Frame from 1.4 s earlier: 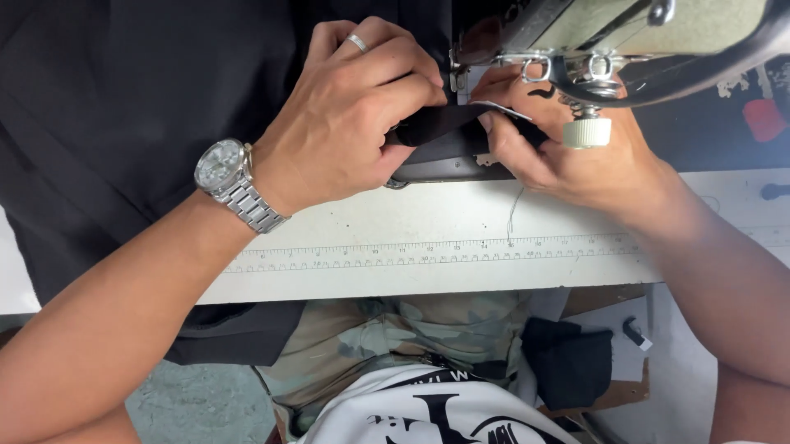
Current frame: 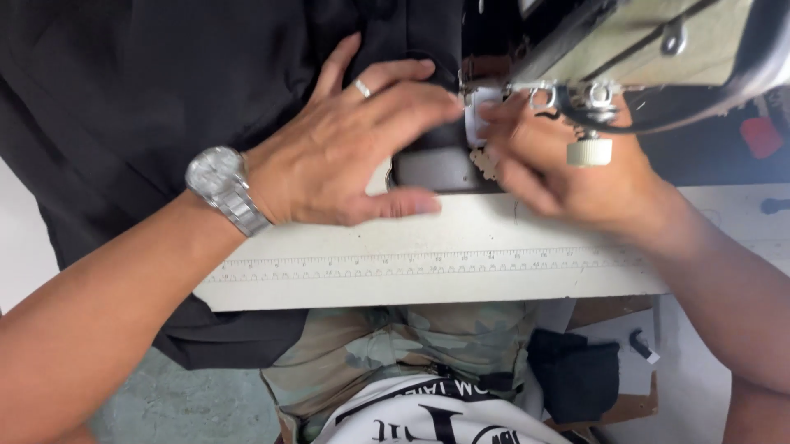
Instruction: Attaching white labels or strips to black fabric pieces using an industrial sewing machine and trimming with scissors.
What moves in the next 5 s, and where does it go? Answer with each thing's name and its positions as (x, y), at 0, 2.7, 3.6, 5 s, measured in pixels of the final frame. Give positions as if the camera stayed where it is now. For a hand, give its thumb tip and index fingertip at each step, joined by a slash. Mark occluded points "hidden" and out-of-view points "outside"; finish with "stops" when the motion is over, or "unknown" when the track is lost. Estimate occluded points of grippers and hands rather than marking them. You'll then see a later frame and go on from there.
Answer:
black trousers with white waistband strip: (210, 105) (40, 82) (274, 132) (180, 197)
left hand: (437, 203)/(455, 108) (325, 133)/outside (404, 292)/(431, 236) (394, 249)/(383, 266)
right hand: (498, 141)/(521, 176) (789, 399)/(749, 357) outside outside

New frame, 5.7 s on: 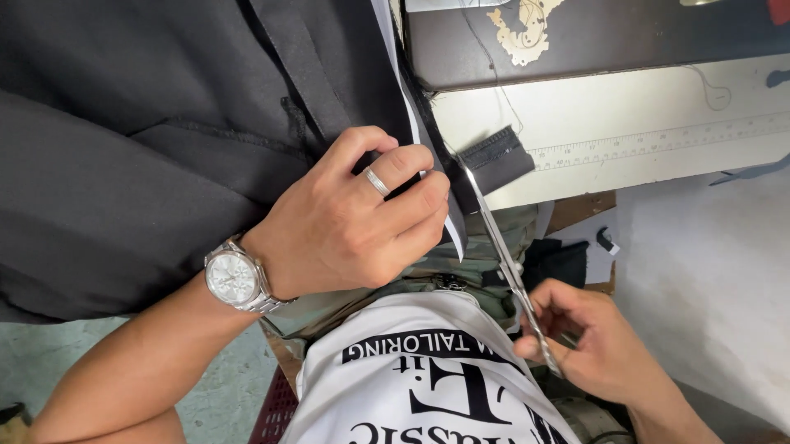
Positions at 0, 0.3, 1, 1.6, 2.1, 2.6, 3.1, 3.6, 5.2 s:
black trousers with white waistband strip: (185, 142) (185, 130) (193, 132) (203, 132) (197, 162) (218, 160) (214, 157) (154, 169) (186, 78)
tailor's scissors: (511, 271) (501, 257) (518, 296) (532, 293) (589, 237) (608, 144) (608, 141) (720, 17) (744, 1)
left hand: (437, 187)/(421, 206) (437, 193)/(421, 213) (445, 195)/(424, 210) (443, 194)/(425, 211) (431, 216)/(410, 217) (424, 209)/(439, 204) (424, 207)/(439, 199) (423, 243)/(474, 180) unknown
right hand: (512, 346)/(532, 335) (486, 348)/(532, 313) (537, 381)/(551, 366) (521, 373)/(585, 343) (642, 304)/(663, 254) (714, 182)/(710, 116) (694, 182)/(712, 99) (676, 100)/(751, 77) (480, 207)/(448, 195)

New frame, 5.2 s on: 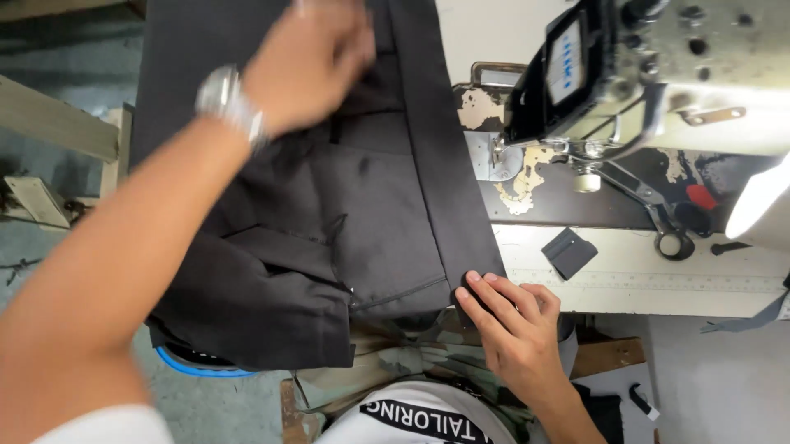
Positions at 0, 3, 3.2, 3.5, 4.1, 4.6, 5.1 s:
black trousers with white waistband strip: (321, 197) (342, 208) (316, 206) (306, 214) (278, 217) (280, 200) (276, 195)
right hand: (483, 304)/(459, 289) (436, 312)/(463, 253) (427, 277)/(427, 254) (447, 276)/(445, 252) (358, 204)/(373, 200) (386, 292)/(393, 269) (391, 302)/(403, 272)

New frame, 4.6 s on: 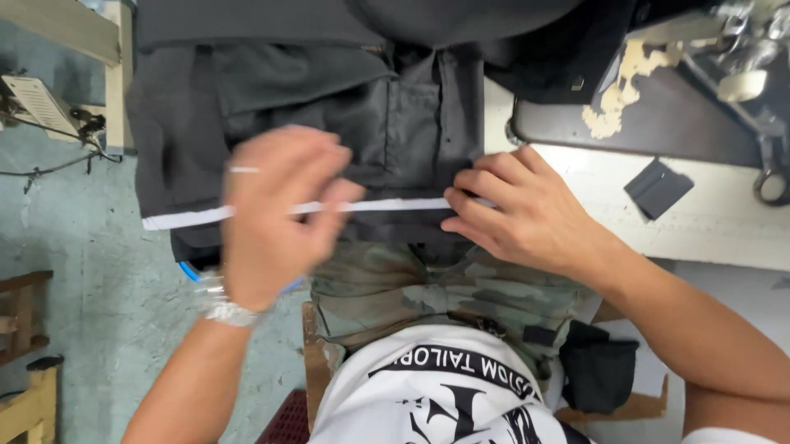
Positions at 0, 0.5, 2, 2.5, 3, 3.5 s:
black trousers with white waistband strip: (327, 105) (322, 99) (298, 140) (296, 149) (306, 155) (307, 153)
left hand: (355, 191)/(343, 160) (254, 224)/(223, 197) (407, 220)/(411, 211) (408, 220)/(412, 207) (404, 212)/(416, 206) (400, 214)/(404, 216)
right hand: (441, 221)/(453, 196) (448, 232)/(463, 200) (440, 192)/(478, 209) (451, 244)/(500, 244) (430, 235)/(447, 213) (439, 229)/(448, 218)

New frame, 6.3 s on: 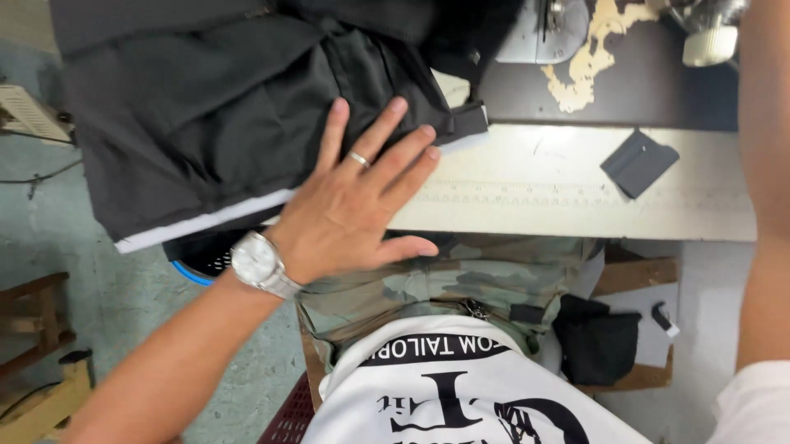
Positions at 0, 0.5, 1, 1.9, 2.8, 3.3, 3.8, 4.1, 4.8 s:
black trousers with white waistband strip: (253, 105) (271, 66) outside (327, 39) (337, 19) (344, 19) (362, 13) (353, 19) (351, 19)
left hand: (439, 253)/(434, 150) (499, 221)/(494, 110) (446, 188)/(501, 112) (498, 188)/(516, 119) (530, 88)/(517, 108) (520, 87)/(516, 109) (526, 84)/(520, 100) (538, 99)/(516, 112) (525, 103)/(526, 110)

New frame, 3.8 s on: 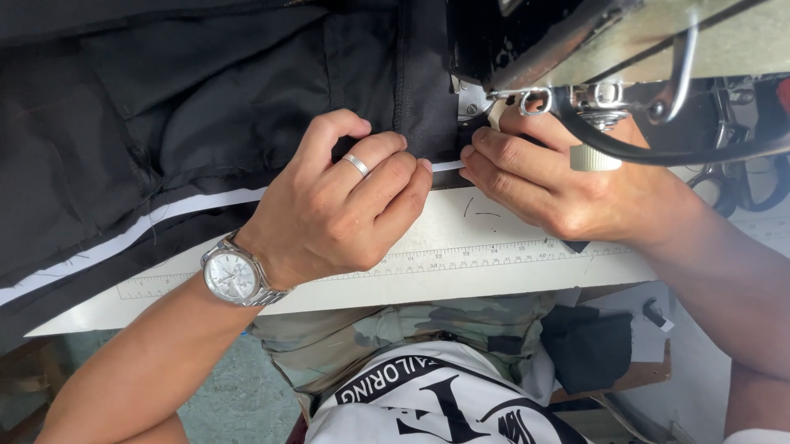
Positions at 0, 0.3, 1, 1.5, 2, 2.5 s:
black trousers with white waistband strip: (210, 111) (205, 117) (204, 114) (201, 120) (175, 90) (159, 91)
left hand: (413, 160)/(415, 173) (435, 169)/(416, 183) (426, 170)/(430, 175) (419, 167)/(432, 168) (383, 130)/(437, 139) (388, 117)/(441, 122)
right hand: (492, 142)/(477, 154) (484, 154)/(476, 155) (514, 180)/(494, 166) (512, 187)/(471, 161) (517, 169)/(480, 129) (516, 159)/(482, 111)

